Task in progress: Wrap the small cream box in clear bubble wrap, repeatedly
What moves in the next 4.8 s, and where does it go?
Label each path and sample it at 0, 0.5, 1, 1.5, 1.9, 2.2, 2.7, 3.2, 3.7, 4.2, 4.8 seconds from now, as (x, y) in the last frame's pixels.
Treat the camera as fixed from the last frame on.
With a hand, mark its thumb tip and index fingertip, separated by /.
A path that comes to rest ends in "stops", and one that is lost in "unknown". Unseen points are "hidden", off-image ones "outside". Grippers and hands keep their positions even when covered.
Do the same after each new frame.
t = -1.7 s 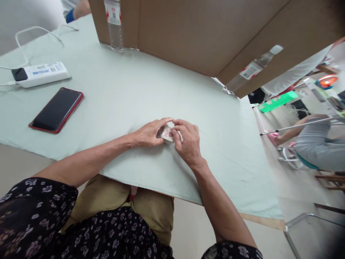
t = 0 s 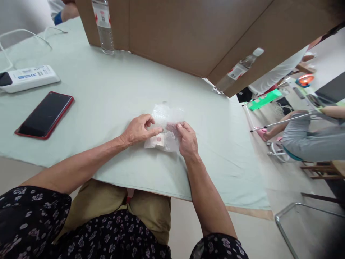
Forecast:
small cream box with red logo: (159, 140) (159, 139) (160, 135) (160, 135) (160, 135) (160, 135) (200, 131) (203, 130) (203, 130) (197, 126) (163, 134)
clear bubble wrap sheet: (164, 129) (163, 127) (163, 124) (164, 127) (158, 136) (157, 135) (159, 136) stops
left hand: (160, 129)/(153, 125) (145, 115)/(143, 118) (143, 121)/(145, 110) (150, 130)/(157, 112) (145, 135)/(143, 137) (144, 122)/(142, 118) (139, 125)/(145, 123) (140, 123)/(144, 120) (154, 147)/(159, 126) (155, 142)/(161, 123) (150, 145)/(158, 124)
right hand: (176, 123)/(176, 128) (182, 121)/(181, 126) (183, 126)/(183, 128) (176, 132)/(177, 124) (167, 148)/(166, 150) (160, 139)/(163, 125) (200, 128)/(205, 119) (167, 147)/(170, 126) (174, 138)/(175, 126) (194, 130)/(198, 120) (164, 140)/(160, 126)

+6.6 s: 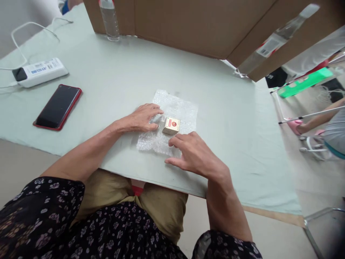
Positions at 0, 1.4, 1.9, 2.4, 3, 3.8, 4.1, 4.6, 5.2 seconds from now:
clear bubble wrap sheet: (168, 124) (173, 115) (172, 117) (172, 119) (172, 116) (168, 116) (167, 116) (168, 116) (170, 114)
left hand: (155, 126)/(164, 115) (170, 123)/(164, 125) (170, 123)/(164, 126) (170, 126)/(163, 126) (165, 125)/(162, 123) (151, 118)/(139, 122) (152, 123)/(147, 120) (154, 119)/(149, 120) (160, 115)/(155, 100)
right hand: (167, 156)/(171, 148) (174, 123)/(174, 126) (174, 123)/(174, 127) (181, 127)/(183, 123) (169, 131)/(166, 131) (163, 131)/(161, 125) stops

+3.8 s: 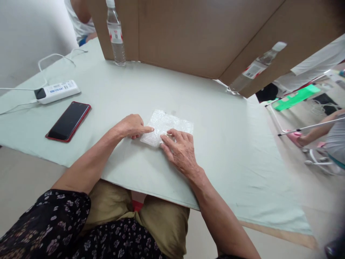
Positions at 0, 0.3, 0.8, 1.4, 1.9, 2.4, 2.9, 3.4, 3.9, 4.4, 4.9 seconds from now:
small cream box with red logo: hidden hidden hidden hidden hidden (177, 146) (175, 144) (170, 145) hidden hidden hidden
clear bubble wrap sheet: (167, 129) (167, 129) (167, 129) (169, 128) (174, 126) (179, 135) (180, 137) (178, 135) (171, 130) stops
left hand: (151, 131)/(140, 135) (152, 136)/(148, 133) (154, 132)/(150, 133) (160, 129)/(155, 115) (164, 130)/(159, 129) (163, 139)/(170, 134) (168, 143)/(173, 141) (171, 145)/(173, 143) (170, 146)/(173, 139) (170, 140)/(165, 139) (170, 142)/(168, 139)
right hand: (163, 143)/(161, 138) (162, 143)/(161, 138) (162, 143)/(161, 138) (162, 143)/(162, 140) (162, 144)/(161, 141) (182, 139)/(177, 138) (189, 147)/(192, 143) (182, 140)/(192, 130) (173, 141)/(180, 128) (176, 147)/(177, 131) (177, 145)/(177, 130)

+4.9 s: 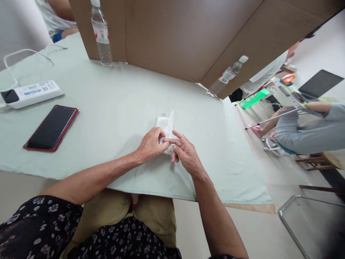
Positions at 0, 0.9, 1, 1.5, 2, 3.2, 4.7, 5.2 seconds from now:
small cream box with red logo: hidden hidden hidden hidden hidden (165, 147) (163, 138) (161, 138)
clear bubble wrap sheet: (165, 131) (165, 135) (166, 135) (166, 134) (168, 135) (164, 147) (163, 137) (162, 136)
left hand: (165, 142)/(163, 139) (165, 144)/(171, 136) (165, 144)/(170, 137) (165, 144)/(169, 140) (165, 143)/(168, 139) (159, 147)/(163, 141) (164, 143)/(166, 136) (163, 140)/(164, 134)
right hand: (172, 145)/(171, 131) (165, 123)/(169, 124) (165, 124)/(169, 125) (165, 122)/(165, 124) (167, 121)/(166, 122) (166, 151)/(161, 145) (167, 138)/(165, 133) (162, 142)/(166, 124)

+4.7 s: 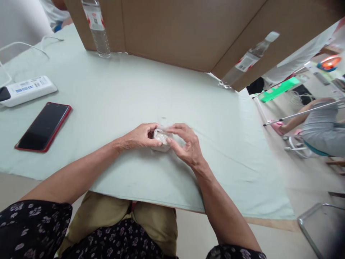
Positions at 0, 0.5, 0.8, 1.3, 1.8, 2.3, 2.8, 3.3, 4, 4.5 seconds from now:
small cream box with red logo: (161, 140) (159, 139) (158, 139) (158, 146) (160, 143) (159, 141) (152, 135) stops
clear bubble wrap sheet: (161, 137) (161, 137) (160, 137) (160, 143) (161, 142) (160, 141) (153, 134) stops
left hand: (162, 145)/(165, 136) (161, 141)/(164, 134) (162, 141)/(164, 135) (161, 145)/(165, 137) (167, 137)/(165, 134) (166, 128)/(162, 135) (156, 123)/(156, 131) (155, 130)/(158, 121) (194, 167)/(197, 160) outside/(228, 257)
right hand: (166, 140)/(164, 133) (161, 144)/(167, 123) (160, 143)/(168, 121) (172, 128)/(171, 121) (168, 131)/(169, 126) (164, 138)/(161, 139) (157, 144)/(153, 134) (158, 143)/(158, 127) (177, 127)/(177, 121) (177, 127)/(175, 122)

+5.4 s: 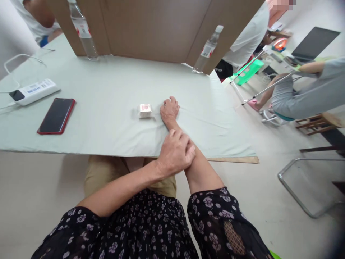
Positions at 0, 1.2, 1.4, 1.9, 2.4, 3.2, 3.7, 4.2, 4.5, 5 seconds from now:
small cream box with red logo: (145, 111) (149, 112) (151, 113) (148, 116) (145, 120) (148, 117) (147, 115) (148, 110) stops
clear bubble wrap sheet: (146, 111) (149, 111) (151, 110) (155, 109) (150, 112) (149, 112) (147, 110) (147, 102) (149, 103) (147, 112)
left hand: (194, 147)/(191, 148) (150, 114)/(142, 111) (151, 117)/(145, 110) (156, 117)/(154, 103) (146, 109)/(147, 107) (140, 109)/(141, 107) (136, 105)/(135, 109) (138, 100)/(135, 95) (137, 105)/(139, 93) (138, 112)/(140, 113)
right hand: (165, 106)/(163, 103) (156, 102)/(155, 105) (154, 101)/(152, 102) (162, 94)/(162, 100) (157, 102)/(161, 97) (160, 107)/(158, 107) (161, 108)/(160, 108) (157, 104)/(159, 98) (162, 108)/(159, 103) (156, 112)/(155, 114)

